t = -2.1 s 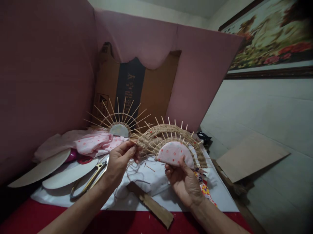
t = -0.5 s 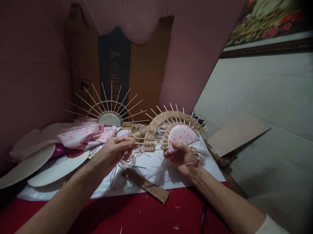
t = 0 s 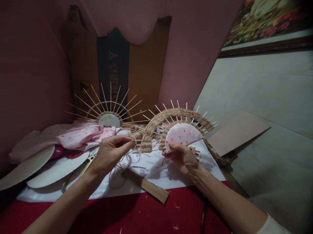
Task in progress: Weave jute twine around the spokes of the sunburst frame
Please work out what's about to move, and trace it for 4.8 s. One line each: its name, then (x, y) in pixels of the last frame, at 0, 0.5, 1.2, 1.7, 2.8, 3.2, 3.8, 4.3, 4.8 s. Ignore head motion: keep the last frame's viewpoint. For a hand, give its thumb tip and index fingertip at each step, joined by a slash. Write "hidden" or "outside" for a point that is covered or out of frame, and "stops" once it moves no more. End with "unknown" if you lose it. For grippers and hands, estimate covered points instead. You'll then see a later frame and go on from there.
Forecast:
woven sunburst frame with pink dotted center: (176, 128) (171, 129) (169, 130) (174, 129) (165, 131) (163, 134) (158, 138) (157, 143) (159, 143)
jute twine strand: (131, 152) (133, 156) (132, 157) (136, 153) (128, 155) (128, 155) (128, 156) (122, 151) (125, 153)
left hand: (135, 143)/(135, 143) (136, 150)/(136, 150) (141, 147)/(140, 149) (142, 147)/(144, 147) (139, 144)/(140, 143) unknown
right hand: (170, 144)/(169, 147) (167, 148)/(168, 152) (170, 146)/(169, 146) (173, 141)/(173, 143) (169, 145)/(165, 147) (166, 150)/(163, 152) (162, 153)/(160, 155) (166, 155)/(161, 158) (170, 154)/(164, 160)

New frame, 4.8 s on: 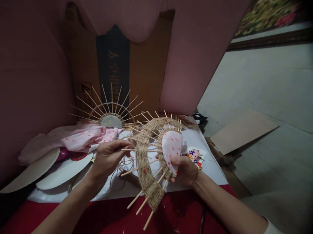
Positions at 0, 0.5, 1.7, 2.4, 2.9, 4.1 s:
woven sunburst frame with pink dotted center: (160, 148) (160, 150) (184, 138) (150, 180) (151, 179) (153, 191)
jute twine strand: (126, 159) (127, 161) (126, 156) (126, 149) (126, 149) (120, 151)
left hand: (131, 147)/(133, 147) (137, 149)/(135, 152) (131, 144)/(131, 140) (132, 145)/(134, 142) (131, 142)/(131, 140) (124, 137)/(123, 135)
right hand: (171, 160)/(166, 165) (172, 161)/(165, 165) (173, 165)/(170, 164) (164, 161)/(157, 159) (166, 162)/(158, 161) (164, 168)/(155, 166)

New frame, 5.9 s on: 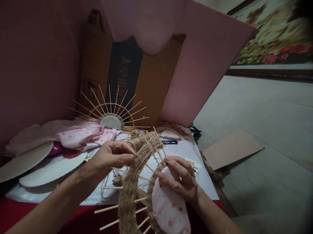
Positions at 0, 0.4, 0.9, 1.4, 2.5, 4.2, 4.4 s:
woven sunburst frame with pink dotted center: (152, 194) (152, 194) (151, 194) (153, 193) (159, 184) (164, 145) (165, 144)
jute twine strand: (127, 164) (127, 166) (128, 164) (128, 163) (125, 161) (130, 161) (133, 158)
left hand: (135, 157)/(134, 156) (135, 155)/(134, 158) (137, 155)/(137, 159) (138, 157)/(137, 155) (133, 154)/(134, 152) (144, 144)/(138, 151) (136, 146)/(136, 150)
right hand: (167, 176)/(159, 176) (166, 177)/(159, 175) (166, 176)/(159, 175) (167, 175)/(160, 172) (170, 163)/(164, 156) (177, 152)/(171, 155) (176, 153)/(171, 154)

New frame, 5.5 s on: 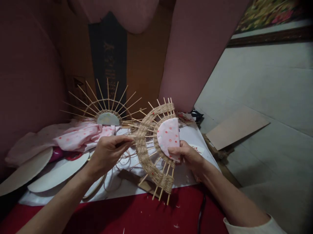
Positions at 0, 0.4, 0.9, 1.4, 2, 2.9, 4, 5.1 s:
woven sunburst frame with pink dotted center: (157, 142) (160, 151) (159, 151) (158, 150) (158, 155) (160, 161) (157, 160) (158, 169)
jute twine strand: (127, 152) (122, 152) (123, 154) (125, 155) (119, 154) (124, 157) (121, 158) (117, 158)
left hand: (133, 143)/(135, 142) (128, 139)/(129, 137) (133, 140)/(124, 148) (134, 143)/(134, 147) (129, 142)/(128, 141) (138, 145)/(133, 149) (130, 145)/(130, 150) (131, 146)/(122, 150)
right hand: (168, 149)/(167, 151) (174, 150)/(171, 154) (175, 157)/(170, 157) (172, 154)/(171, 157) (175, 160)/(172, 160) (180, 165)/(170, 162) (174, 164)/(175, 164) (185, 176)/(174, 172)

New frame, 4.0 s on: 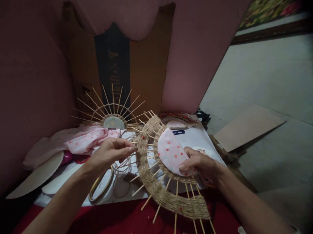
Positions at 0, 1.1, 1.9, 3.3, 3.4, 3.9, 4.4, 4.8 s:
woven sunburst frame with pink dotted center: (162, 164) (164, 172) (167, 171) stops
jute twine strand: (127, 161) (123, 161) (121, 158) (125, 160) (125, 161) (125, 162) (122, 163) (121, 162)
left hand: (135, 149)/(135, 153) (137, 149)/(127, 154) (124, 141)/(117, 148) (134, 142)/(132, 148) (135, 142)/(133, 149) (132, 144)/(126, 149) (129, 145)/(128, 150) (131, 146)/(130, 147)
right hand: (180, 168)/(181, 167) (193, 180)/(181, 176) (192, 177)/(181, 172) (193, 180)/(180, 173) (193, 181)/(184, 177) (192, 181)/(183, 176) (190, 178)/(183, 174) (194, 180)/(182, 173)

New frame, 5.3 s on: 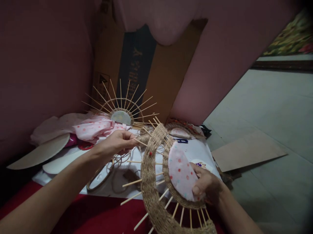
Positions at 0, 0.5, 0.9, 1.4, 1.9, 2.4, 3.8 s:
woven sunburst frame with pink dotted center: (170, 179) (167, 182) (164, 185) (164, 190) (165, 188) (164, 193) (163, 191)
left hand: (142, 141)/(131, 147) (139, 145)/(131, 149) (145, 150)/(142, 152) (140, 145)/(136, 146) (142, 146)/(142, 146) (140, 140)/(132, 147) (136, 144)/(134, 145)
right hand: (197, 195)/(184, 183) (194, 194)/(187, 190) (190, 196)/(189, 193) (199, 203)/(192, 199) (203, 205)/(187, 198) (204, 212)/(188, 204) (194, 201)/(192, 198)

